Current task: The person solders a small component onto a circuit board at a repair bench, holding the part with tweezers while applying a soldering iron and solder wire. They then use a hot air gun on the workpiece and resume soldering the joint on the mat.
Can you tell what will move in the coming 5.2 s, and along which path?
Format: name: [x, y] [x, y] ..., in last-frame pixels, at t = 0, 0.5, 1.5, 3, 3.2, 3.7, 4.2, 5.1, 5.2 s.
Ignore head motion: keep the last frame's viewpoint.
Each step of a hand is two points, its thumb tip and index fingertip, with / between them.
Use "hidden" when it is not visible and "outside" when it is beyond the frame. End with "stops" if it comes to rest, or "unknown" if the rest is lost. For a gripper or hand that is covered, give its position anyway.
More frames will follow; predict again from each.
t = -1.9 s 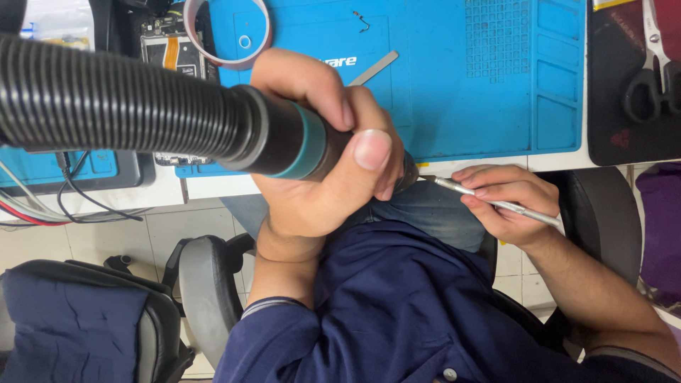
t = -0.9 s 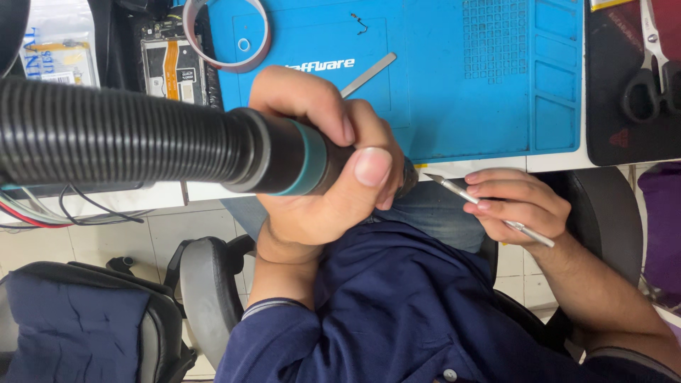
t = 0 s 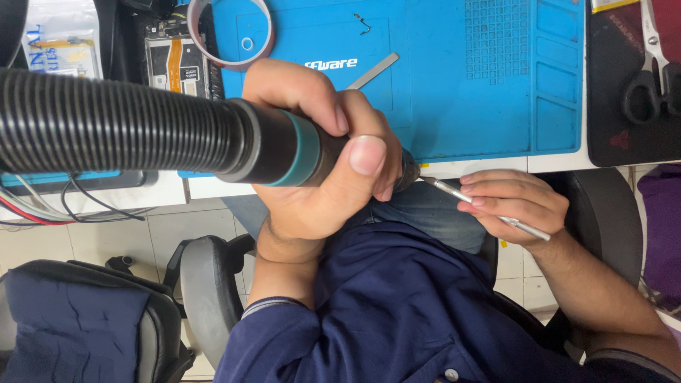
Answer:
black and teal hot air gun: [311, 151] [310, 149] [316, 154] [314, 153] [307, 153] [279, 157] [200, 193] [160, 236] [132, 259]
silver craft knife: [484, 206] [482, 206] [482, 206] [481, 206] [481, 206] [484, 206] [491, 204] [538, 195] [603, 159]
left hand: [376, 138]/[327, 114] [375, 135]/[326, 113] [382, 141]/[330, 116] [379, 138]/[327, 114] [376, 137]/[327, 114] [346, 136]/[297, 121] [222, 181]/[190, 157] [110, 254]/[118, 212] [38, 322]/[61, 278]
right hand: [456, 204]/[473, 202] [456, 203]/[473, 201] [456, 203]/[471, 203] [454, 206]/[470, 203] [454, 205]/[469, 203] [457, 203]/[475, 200] [464, 200]/[483, 197] [509, 182]/[533, 174] [569, 154]/[602, 132]

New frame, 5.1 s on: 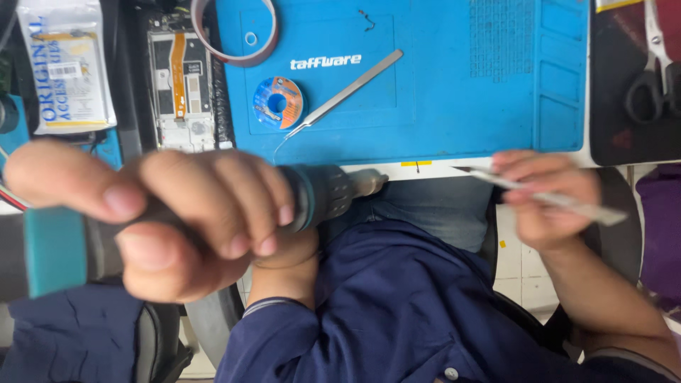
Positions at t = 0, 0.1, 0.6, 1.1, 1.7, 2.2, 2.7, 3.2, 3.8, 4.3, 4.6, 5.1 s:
black and teal hot air gun: [165, 229] [136, 252] [43, 329] [169, 245] [208, 206] hidden hidden hidden hidden hidden hidden hidden
silver craft knife: [541, 194] [607, 158] [552, 69] stops
soldering iron with green grip: hidden hidden hidden hidden hidden hidden hidden [576, 122] [467, 130] [557, 135] [561, 132] [520, 209]
thin solder wire strand: [277, 153] [277, 153] [277, 153] [277, 153] [277, 153] [277, 153] [277, 153] [252, 166] [385, 204] [388, 185] [379, 165] [385, 142]
left hand: [115, 246]/[124, 203] [41, 314]/[66, 269] [60, 340]/[58, 331] [186, 239]/[182, 233] [226, 204]/[221, 190] [234, 232]/[255, 205] [284, 192]/[297, 182] [296, 191]/[304, 182] [390, 167]/[388, 159] [390, 175]/[388, 168] [382, 189]/[378, 180] [381, 193]/[376, 186]
right hand: [511, 181]/[535, 173] [571, 154]/[605, 132] [551, 73]/[557, 44] [541, 69]/[547, 42] outside unknown

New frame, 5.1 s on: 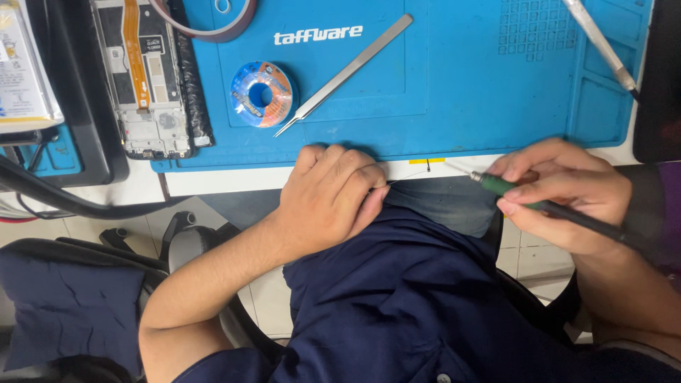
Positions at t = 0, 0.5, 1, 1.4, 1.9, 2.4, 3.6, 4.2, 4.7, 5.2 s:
right hand: [506, 205]/[514, 193] [493, 207]/[499, 196] stops

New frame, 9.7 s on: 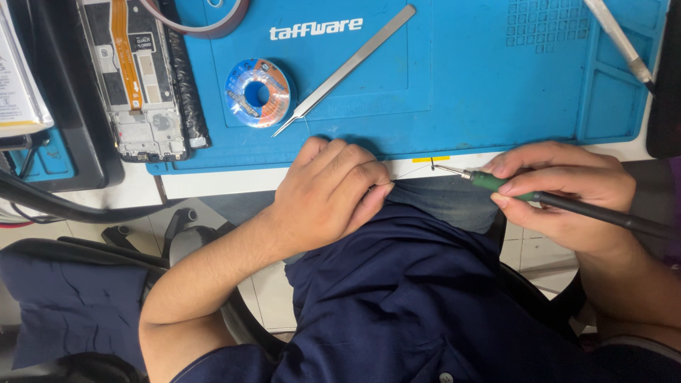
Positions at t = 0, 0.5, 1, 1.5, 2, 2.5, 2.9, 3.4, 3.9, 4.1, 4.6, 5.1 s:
soldering iron with green grip: [533, 195] [532, 195] [538, 194] [533, 195] [532, 196] [533, 196] [532, 195] [532, 195] [534, 195] [534, 195] [539, 191] [544, 166]
right hand: [495, 198]/[504, 187] [496, 200]/[504, 188] [499, 198]/[507, 187] [496, 200]/[504, 188] [495, 200]/[503, 189] [496, 201]/[504, 187] [495, 198]/[504, 187] [495, 199]/[505, 187] [497, 200]/[505, 187] [496, 199]/[506, 187] [505, 195]/[515, 176] [520, 177]/[538, 151]

